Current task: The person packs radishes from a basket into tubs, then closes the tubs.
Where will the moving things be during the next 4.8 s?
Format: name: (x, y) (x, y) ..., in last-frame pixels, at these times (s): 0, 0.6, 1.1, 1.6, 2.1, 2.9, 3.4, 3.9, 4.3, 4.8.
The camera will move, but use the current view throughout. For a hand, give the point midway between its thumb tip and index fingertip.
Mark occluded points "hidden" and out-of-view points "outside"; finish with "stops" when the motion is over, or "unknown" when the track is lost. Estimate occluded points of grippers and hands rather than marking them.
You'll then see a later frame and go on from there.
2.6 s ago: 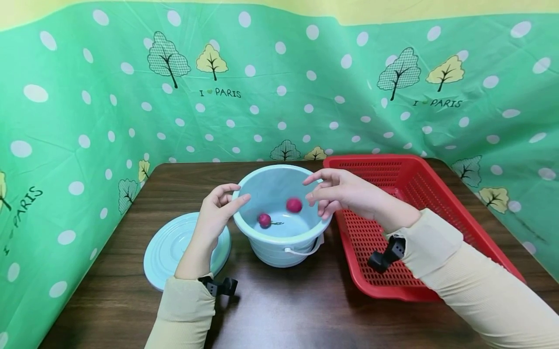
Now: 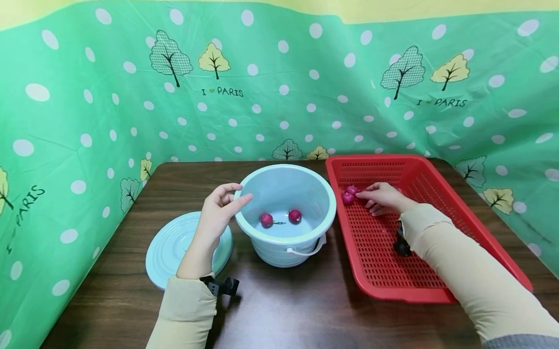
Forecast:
red radish: (362, 198) (364, 190) (358, 170) (349, 165) (337, 170) (311, 181) (306, 186) (297, 200) hidden hidden
right hand: (371, 194) (374, 187) (365, 171) (356, 166) (341, 171) (318, 182) (312, 187) (313, 186) (317, 181) (336, 164)

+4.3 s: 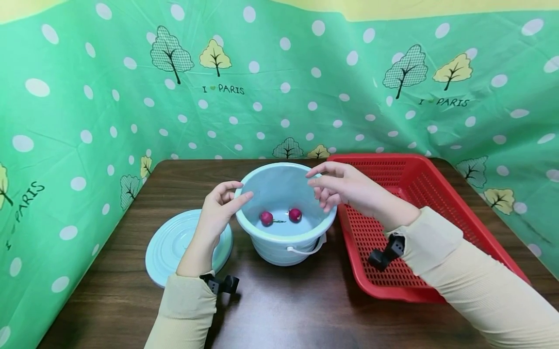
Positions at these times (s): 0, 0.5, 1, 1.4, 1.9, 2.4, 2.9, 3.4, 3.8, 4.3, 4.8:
red radish: (352, 190) (352, 190) (352, 190) (352, 190) (352, 190) (353, 191) (353, 191) (353, 191) (357, 187) (354, 182) (348, 178)
right hand: (318, 180) (337, 163) (356, 165) (359, 171) (359, 178) (362, 188) (361, 191) (361, 195) (365, 187) (364, 180) (358, 174)

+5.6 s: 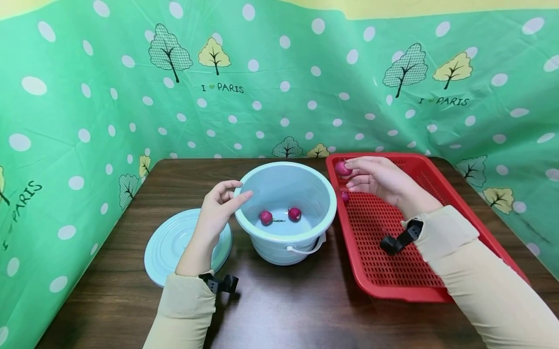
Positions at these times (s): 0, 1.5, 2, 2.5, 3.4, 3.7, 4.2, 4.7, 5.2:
red radish: (342, 169) (281, 234) (281, 234) hidden hidden hidden hidden hidden hidden
right hand: (353, 164) (330, 177) (342, 169) (349, 174) (356, 187) (356, 189) (353, 194) stops

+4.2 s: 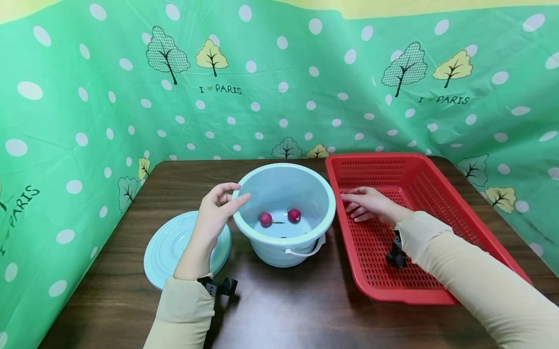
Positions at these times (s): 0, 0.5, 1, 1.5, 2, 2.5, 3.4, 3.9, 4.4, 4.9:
red radish: (345, 198) (345, 198) (344, 199) (348, 200) (352, 193) (350, 174) (347, 155) (334, 163) (317, 174) (312, 180)
right hand: (353, 195) (351, 200) (353, 198) (351, 204) (359, 195) (358, 176) (356, 156) (343, 163) (328, 176) (323, 180)

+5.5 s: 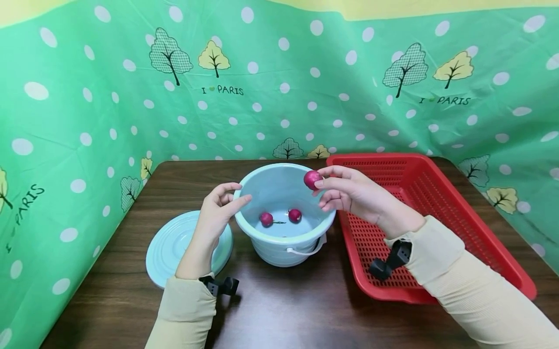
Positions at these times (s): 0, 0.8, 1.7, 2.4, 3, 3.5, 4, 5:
red radish: (313, 179) (280, 229) stops
light blue tub lid: (188, 249) (188, 249) (188, 249) (188, 249) (188, 249) (189, 250) (188, 248) (183, 222)
left hand: (253, 192) (243, 186) (183, 188) (139, 205) (133, 216) (141, 216) (142, 216) (132, 194)
right hand: (325, 181) (329, 177) (280, 177) (220, 212) (219, 237) (221, 242) (220, 239) (207, 248)

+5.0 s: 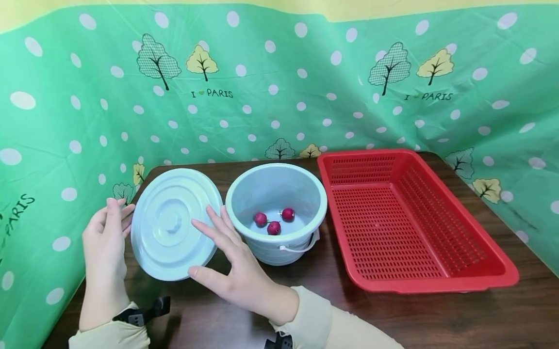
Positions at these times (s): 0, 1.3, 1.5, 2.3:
light blue tub lid: (176, 224) (246, 197) (255, 196) (274, 198)
left hand: (124, 198) (201, 171) (213, 173) (238, 176)
right hand: (199, 247) (285, 189) (298, 184) (323, 178)

